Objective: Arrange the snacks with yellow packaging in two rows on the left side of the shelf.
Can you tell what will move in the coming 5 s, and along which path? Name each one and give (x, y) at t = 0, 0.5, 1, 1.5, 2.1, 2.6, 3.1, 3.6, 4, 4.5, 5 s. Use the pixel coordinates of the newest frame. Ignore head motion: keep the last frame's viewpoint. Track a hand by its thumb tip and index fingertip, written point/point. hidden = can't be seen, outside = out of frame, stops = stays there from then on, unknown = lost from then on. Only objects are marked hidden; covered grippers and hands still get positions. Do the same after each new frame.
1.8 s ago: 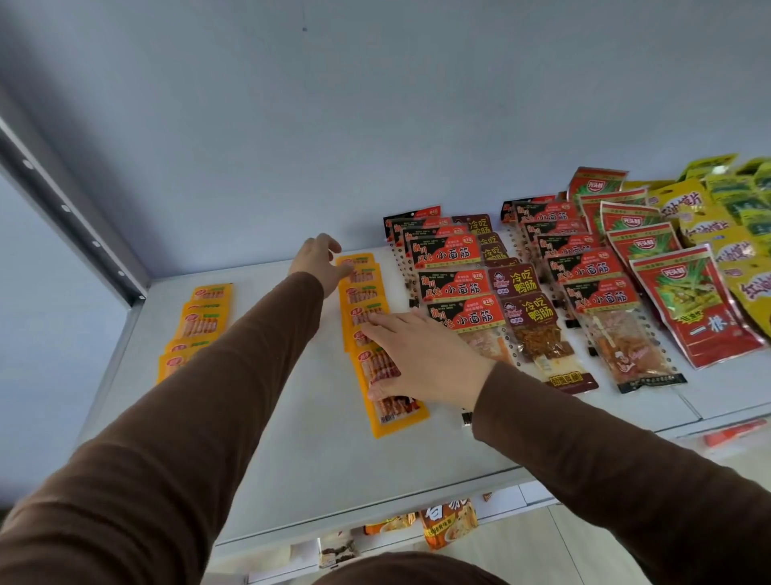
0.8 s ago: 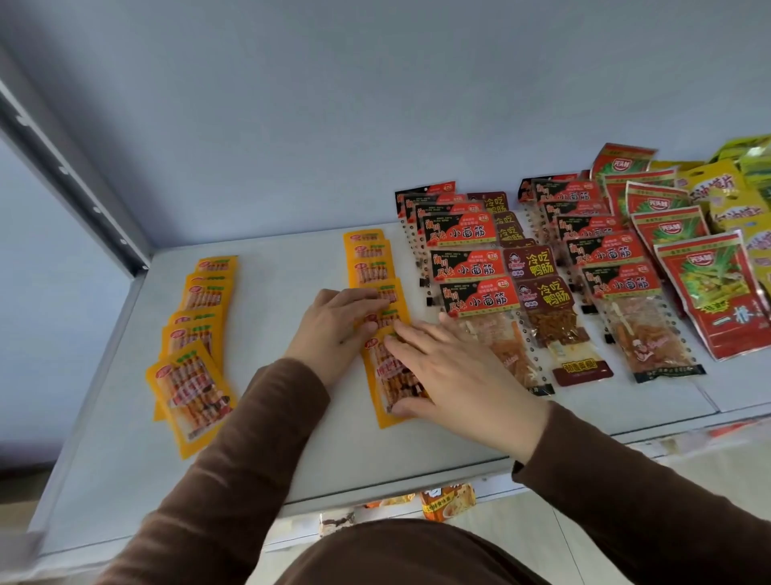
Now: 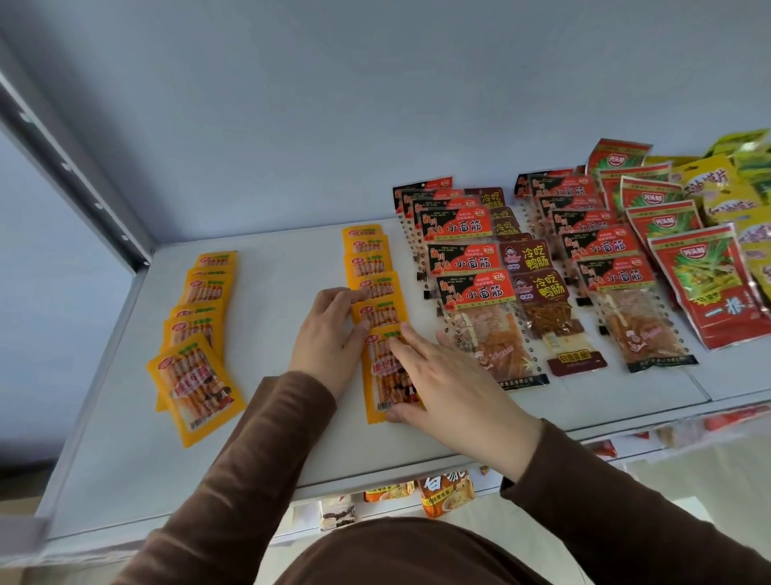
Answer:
row of yellow snack packets: (381, 317) (381, 316) (380, 316) (355, 316) stops
row of yellow snack packets: (195, 338) (195, 338) (195, 338) (195, 338) (212, 339) (301, 308) (304, 315) stops
left hand: (366, 318)/(365, 295) (379, 358)/(360, 310) (378, 355)/(359, 310) (238, 331)/(221, 292) (238, 317)/(226, 279) (335, 297)/(317, 259) (327, 311)/(313, 269) (325, 305)/(307, 269) (323, 304)/(305, 270) (328, 309)/(303, 274) (337, 302)/(308, 267)
right hand: (377, 409)/(386, 328) (392, 369)/(398, 299) (389, 378)/(398, 318) (313, 334)/(315, 289) (228, 257)/(227, 260) (319, 217)/(310, 216) (318, 244)/(312, 228) (325, 242)/(319, 229) (313, 249)/(312, 230) (313, 249)/(308, 232) (299, 257)/(307, 232)

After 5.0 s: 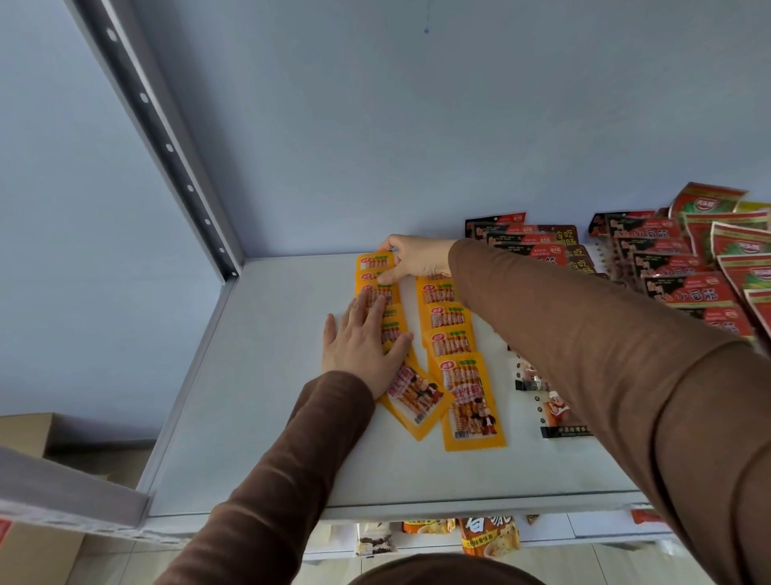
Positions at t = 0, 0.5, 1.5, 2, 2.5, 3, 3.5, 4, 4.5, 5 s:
left hand: (411, 327)/(382, 291) (412, 375)/(404, 326) (398, 372)/(355, 320) (387, 374)/(379, 333) (404, 394)/(395, 350) (367, 359)/(337, 317) (376, 356)/(348, 314) (360, 276)/(355, 263) (360, 292)/(345, 271) (400, 414)/(389, 348)
right hand: (374, 280)/(380, 257) (378, 286)/(381, 258) (379, 296)/(380, 248) (380, 297)/(378, 248) (379, 298)/(379, 247) (402, 272)/(407, 257) (384, 306)/(396, 299) (397, 220)/(400, 247) (399, 219)/(398, 235) (449, 403)/(448, 346)

